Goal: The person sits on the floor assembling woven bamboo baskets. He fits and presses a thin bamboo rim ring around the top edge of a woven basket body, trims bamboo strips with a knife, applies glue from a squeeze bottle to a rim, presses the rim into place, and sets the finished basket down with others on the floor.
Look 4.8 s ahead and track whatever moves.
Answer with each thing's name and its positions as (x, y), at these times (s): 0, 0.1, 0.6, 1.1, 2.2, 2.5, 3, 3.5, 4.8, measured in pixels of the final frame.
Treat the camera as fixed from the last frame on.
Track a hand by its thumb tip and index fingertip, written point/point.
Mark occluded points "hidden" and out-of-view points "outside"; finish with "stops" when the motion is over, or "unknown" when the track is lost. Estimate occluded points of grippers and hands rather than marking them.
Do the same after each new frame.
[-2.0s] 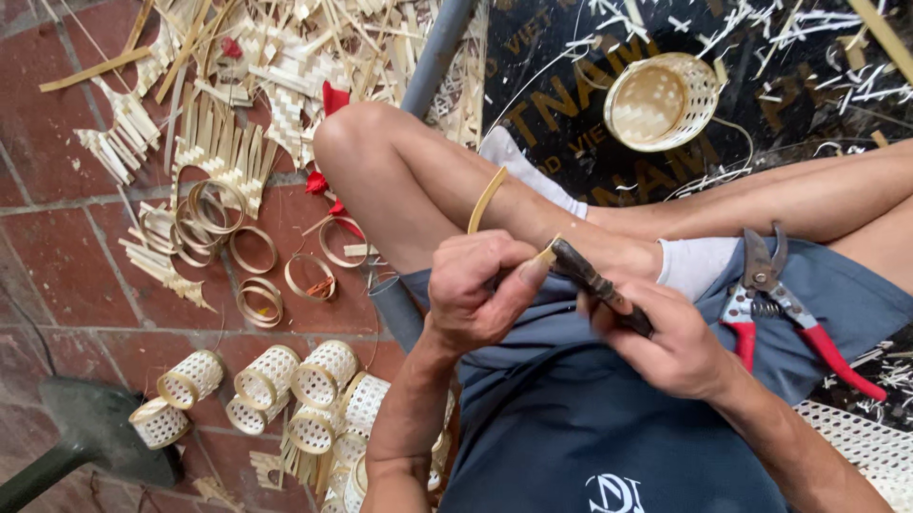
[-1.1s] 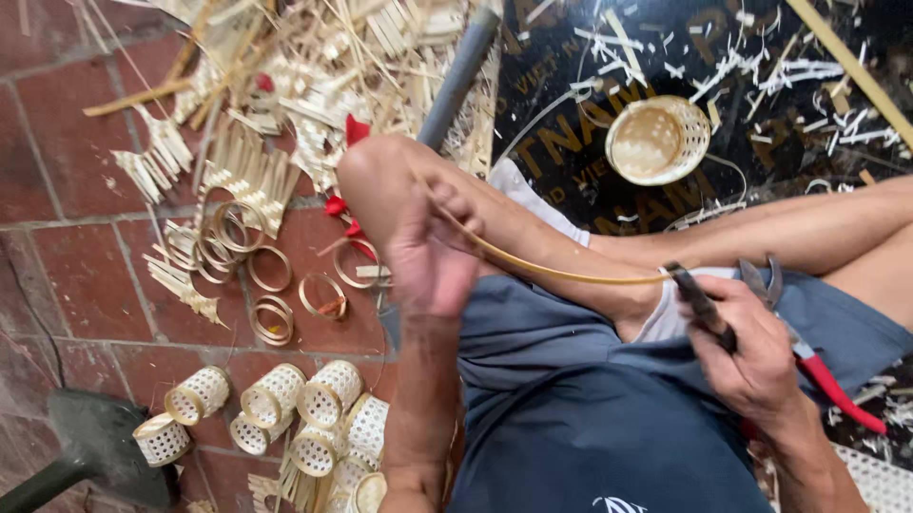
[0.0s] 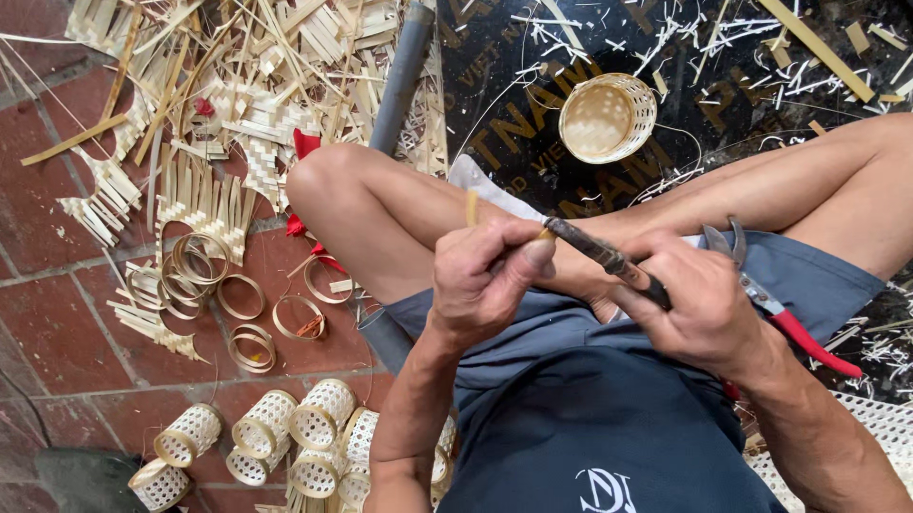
small woven bamboo basket: (608, 118) (608, 118) (608, 118) (608, 118) (608, 118) (608, 118) (598, 146) (576, 148) (582, 148)
flat bamboo rim strip: (472, 209) (475, 212) (472, 213) (476, 218) (569, 206) (640, 241) (699, 229) (739, 221) (596, 107)
dark metal cutting pliers: (606, 258) (597, 265) (587, 273) (584, 283) hidden hidden hidden hidden hidden
left hand: (545, 245)/(545, 239) (542, 255)/(538, 252) (531, 255)/(528, 250) (538, 263)/(532, 262) (321, 164)/(364, 164) (455, 190)/(477, 190) (578, 109)/(584, 102) (541, 127)/(516, 91) (566, 209)/(580, 190)
right hand: (609, 292)/(634, 283) (610, 299)/(614, 305) (590, 306)/(605, 301) (590, 318)/(592, 318) (822, 149)/(798, 126) (810, 236)/(768, 218) unknown

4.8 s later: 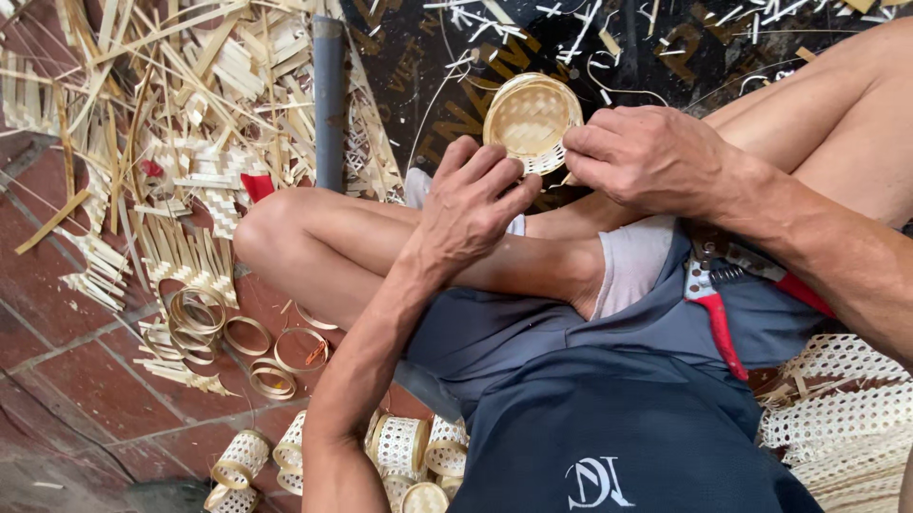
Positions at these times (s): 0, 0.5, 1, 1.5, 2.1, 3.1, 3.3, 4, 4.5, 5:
small woven bamboo basket: (532, 124) (530, 122) (527, 119) (532, 118) (524, 123) (524, 121) (520, 122) (511, 156) (497, 250) (479, 228)
flat bamboo rim strip: (534, 78) (530, 80) (526, 82) (530, 80) (523, 85) (521, 83) (518, 83) (504, 111) hidden hidden
left hand: (523, 200)/(533, 178) (525, 186)/(537, 164) (532, 166)/(530, 161) (529, 168)/(542, 157) (522, 188)/(522, 168) (516, 189)/(529, 169) (515, 192)/(527, 168) (509, 219)/(516, 195) (493, 320)/(489, 311) (469, 286)/(468, 267)
right hand: (599, 172)/(580, 150) (586, 175)/(569, 154) (588, 177)/(570, 160) (593, 172)/(570, 157) (589, 173)/(568, 156) (548, 164)/(568, 151) (552, 169)/(567, 154) (561, 216)/(550, 185) (537, 315)/(532, 293) (546, 257)/(512, 233)

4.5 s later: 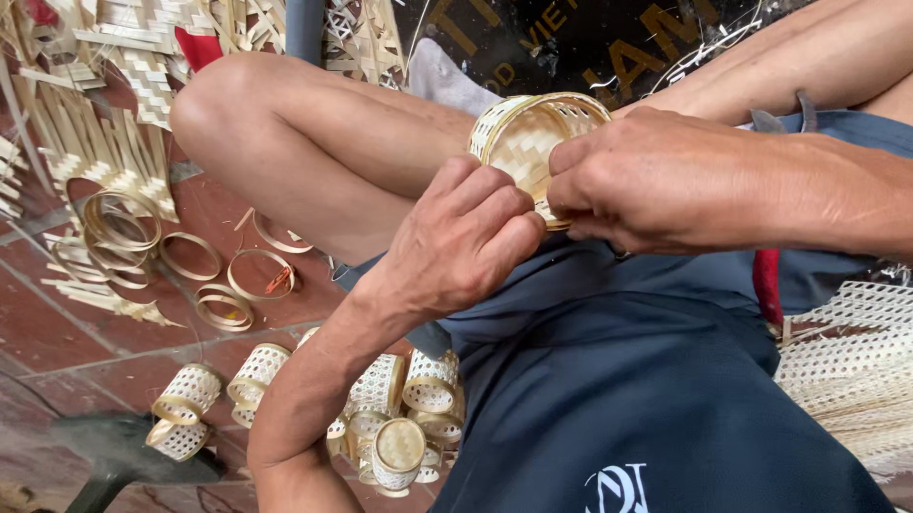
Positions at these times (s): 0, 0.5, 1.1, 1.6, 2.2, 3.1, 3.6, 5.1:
small woven bamboo basket: (536, 154) (520, 118) (524, 147) (549, 185) (552, 153) (558, 176) (552, 157) (556, 221)
left hand: (528, 240)/(529, 227) (506, 193)/(517, 163) (498, 203)/(527, 183) (543, 267)/(552, 236) (551, 233)/(574, 199) (541, 238)/(572, 212) (572, 253)/(583, 208) (529, 294)/(538, 260)
right hand: (575, 238)/(571, 212) (607, 162)/(568, 126) (590, 193)/(569, 156) (632, 253)/(610, 231) (631, 114)/(643, 116) (579, 117)/(591, 105) (591, 135)/(634, 125) (606, 279)/(605, 253)

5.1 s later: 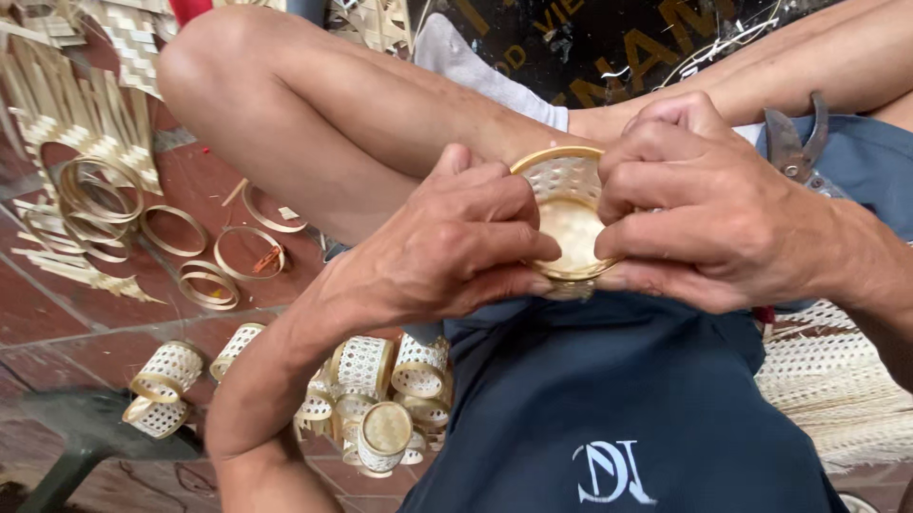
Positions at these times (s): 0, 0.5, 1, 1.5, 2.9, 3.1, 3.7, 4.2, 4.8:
small woven bamboo basket: (568, 219) (575, 251) (594, 274) (588, 237) (559, 173) (564, 161) (599, 139) (595, 84) (615, 24)
left hand: (535, 292)/(546, 259) (544, 327)/(553, 292) (535, 315)/(519, 223) (576, 323)/(580, 296) (549, 200)/(555, 171) (537, 172)/(551, 151) (567, 158)/(568, 173) (580, 126)/(551, 57) (576, 44)/(545, 14)
right hand: (614, 281)/(616, 255) (624, 324)/(627, 285) (663, 363)/(655, 319) (633, 316)/(638, 285) (598, 214)/(625, 208) (594, 190)/(626, 182) (611, 155)/(648, 156) (629, 53)/(655, 31) (673, 50)/(677, 37)

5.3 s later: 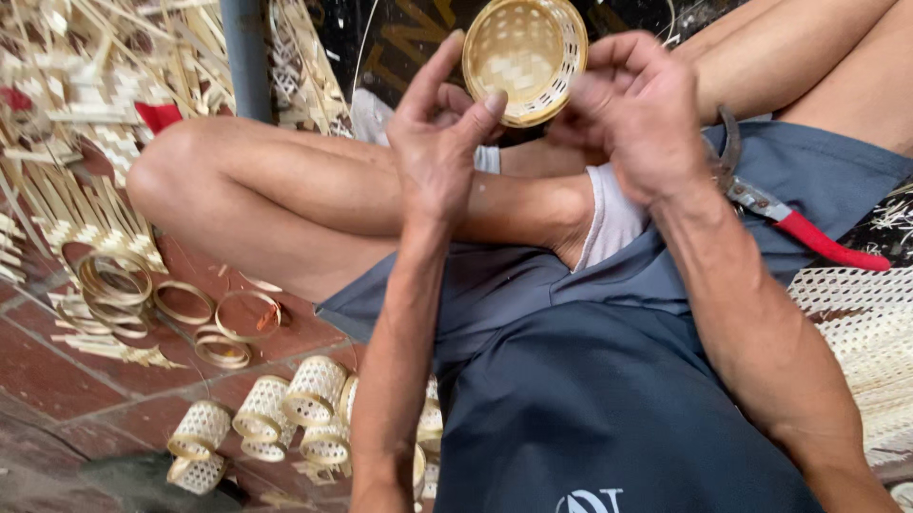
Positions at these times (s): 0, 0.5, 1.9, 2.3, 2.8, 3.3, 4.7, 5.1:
small woven bamboo basket: (524, 60) (534, 58) (509, 192) (496, 252) (501, 286) (502, 285) (501, 265) (517, 229)
left hand: (499, 96)/(457, 35) (506, 98)/(467, 38) (491, 289)/(501, 268) (455, 363)/(476, 341) (474, 389)/(474, 365) (476, 383)/(468, 363) (470, 366)/(484, 343) (494, 262)/(424, 207)
right hand: (577, 73)/(584, 56) (568, 86)/(588, 62) (584, 266)/(587, 218) (587, 330)/(562, 318) (576, 360)/(572, 350) (607, 347)/(599, 349) (630, 245)/(635, 200) (573, 198)/(563, 167)

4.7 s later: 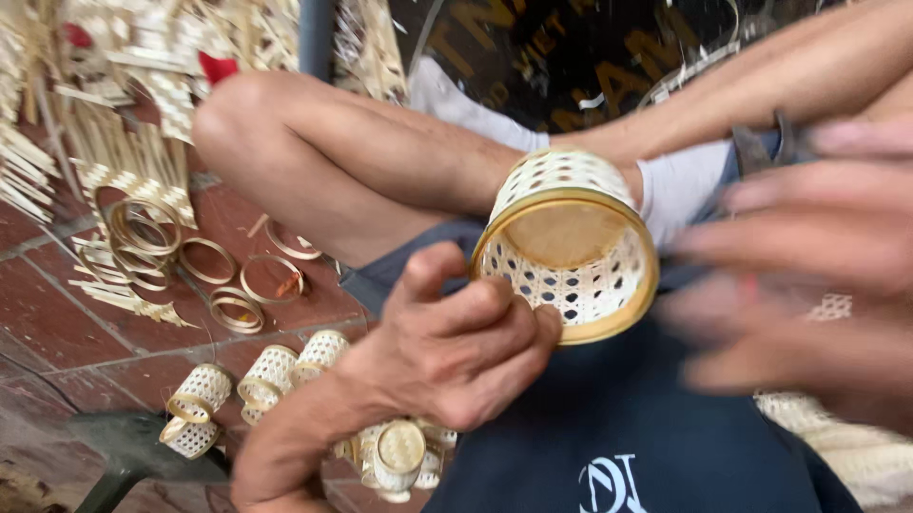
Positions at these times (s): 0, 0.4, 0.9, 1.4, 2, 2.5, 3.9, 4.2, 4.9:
small woven bamboo basket: (565, 245) (582, 212) (563, 186) (571, 139) (549, 110) (574, 56) (529, 52) (530, 54) (600, 24)
left hand: (520, 343)/(542, 319) (562, 240)/(507, 174) (530, 190)/(533, 153) (539, 122)/(527, 76) (515, 82)/(502, 76) (538, 65)/(531, 27) (472, 66)/(472, 39) (476, 70)/(477, 43) (571, 70)/(584, 6)
right hand: (699, 238)/(711, 194) (644, 187)/(642, 154) (598, 158)/(629, 144) (618, 114)/(618, 83) (591, 97)/(617, 57) (628, 25)/(634, 17) unknown

